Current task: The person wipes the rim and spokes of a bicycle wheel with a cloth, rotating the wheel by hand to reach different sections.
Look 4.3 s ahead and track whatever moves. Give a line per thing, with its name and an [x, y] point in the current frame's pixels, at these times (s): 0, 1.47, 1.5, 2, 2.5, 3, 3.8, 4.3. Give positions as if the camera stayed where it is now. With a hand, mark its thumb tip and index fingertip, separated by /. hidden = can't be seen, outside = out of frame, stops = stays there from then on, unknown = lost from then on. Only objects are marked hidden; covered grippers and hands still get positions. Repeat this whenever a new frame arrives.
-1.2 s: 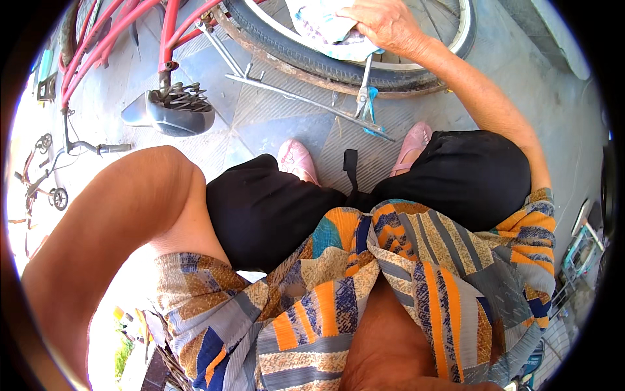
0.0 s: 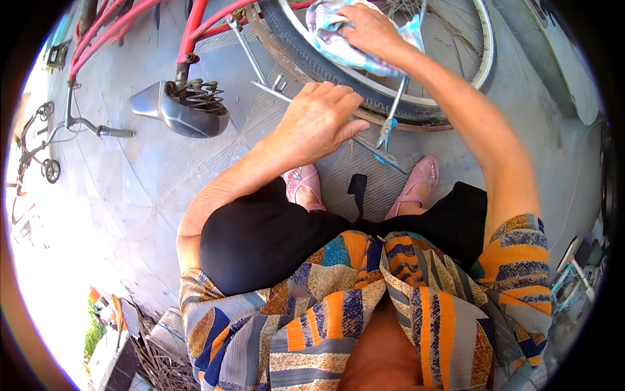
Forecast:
pastel plaid cloth: [353, 44] [357, 51] [363, 50] [342, 45] [331, 32] [353, 35] [375, 42] [329, 44]
bicycle rear wheel: [391, 44] [382, 22] [386, 22] [390, 26] [390, 33] [404, 56] [394, 64] [382, 64]
left hand: [361, 128]/[356, 102] [372, 123]/[348, 107] [371, 122]/[349, 106] [372, 121]/[348, 107] [373, 118]/[355, 100] [374, 111]/[340, 97] [367, 101]/[345, 85] [360, 104]/[348, 84]
right hand: [347, 26]/[338, 16] [368, 52]/[350, 43] [378, 56]/[359, 47] [344, 32]/[329, 27] outside outside outside [359, 35]/[344, 37]

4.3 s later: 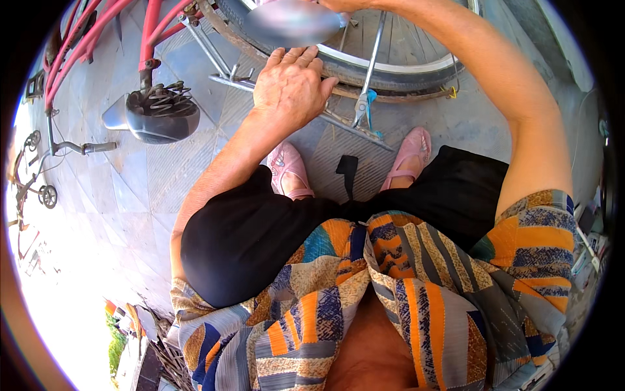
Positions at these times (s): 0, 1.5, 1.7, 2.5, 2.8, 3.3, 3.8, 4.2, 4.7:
pastel plaid cloth: [291, 22] [294, 6] [279, 8] [266, 2] [283, 9] [291, 21] outside [293, 28] [259, 7]
left hand: [331, 79]/[315, 61] [334, 88]/[325, 62] [325, 77]/[308, 59] [314, 72]/[298, 58] [314, 70]/[303, 50] [335, 83]/[320, 70] [312, 73]/[298, 53] [306, 75]/[293, 62] [303, 70]/[288, 53]
right hand: [322, 8]/[307, 12] outside [321, 17]/[306, 19] [308, 13]/[300, 15] [328, 1]/[311, 3] [347, 29]/[338, 31] outside [349, 28]/[344, 30] [311, 33]/[304, 33]

